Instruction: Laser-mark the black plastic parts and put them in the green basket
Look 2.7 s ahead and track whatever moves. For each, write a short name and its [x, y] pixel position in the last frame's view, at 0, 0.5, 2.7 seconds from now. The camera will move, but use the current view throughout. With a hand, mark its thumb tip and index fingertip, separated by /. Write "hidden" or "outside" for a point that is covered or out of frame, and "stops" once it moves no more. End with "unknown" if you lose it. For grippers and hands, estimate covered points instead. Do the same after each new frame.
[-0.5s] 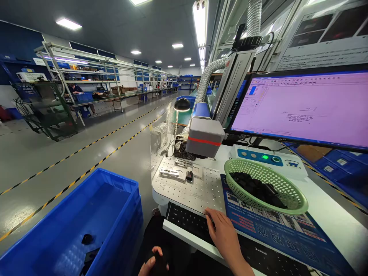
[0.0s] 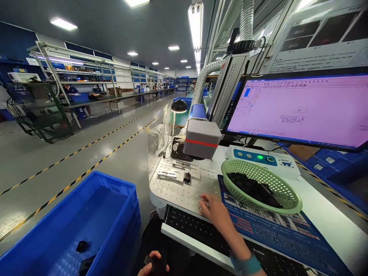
black plastic part: [187, 177] [204, 174] hidden
black plastic part: hidden [152, 255] [187, 178]
right hand: [201, 201]/[200, 198] [205, 176]/[206, 166] [199, 205]/[196, 200]

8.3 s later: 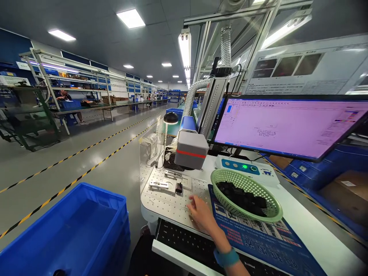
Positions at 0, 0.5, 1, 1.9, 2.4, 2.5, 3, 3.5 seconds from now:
black plastic part: [179, 188] [200, 184] hidden hidden hidden hidden hidden hidden
black plastic part: hidden hidden outside [181, 192] [179, 190] stops
right hand: [190, 204]/[188, 200] [200, 186]/[198, 178] [180, 264]/[175, 245] [181, 195]/[182, 190] [185, 195]/[183, 186] [185, 196]/[182, 186] [185, 197]/[182, 186] [194, 247]/[190, 251]

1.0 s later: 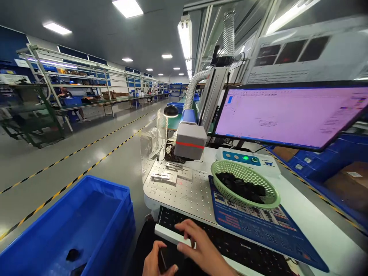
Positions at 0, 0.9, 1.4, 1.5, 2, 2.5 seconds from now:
black plastic part: [171, 258] [182, 182] [180, 180] stops
right hand: [181, 243]/[176, 228] [182, 185]/[183, 180] [186, 185]/[184, 177] [186, 186]/[183, 177] [186, 187]/[183, 177] [193, 230]/[190, 233]

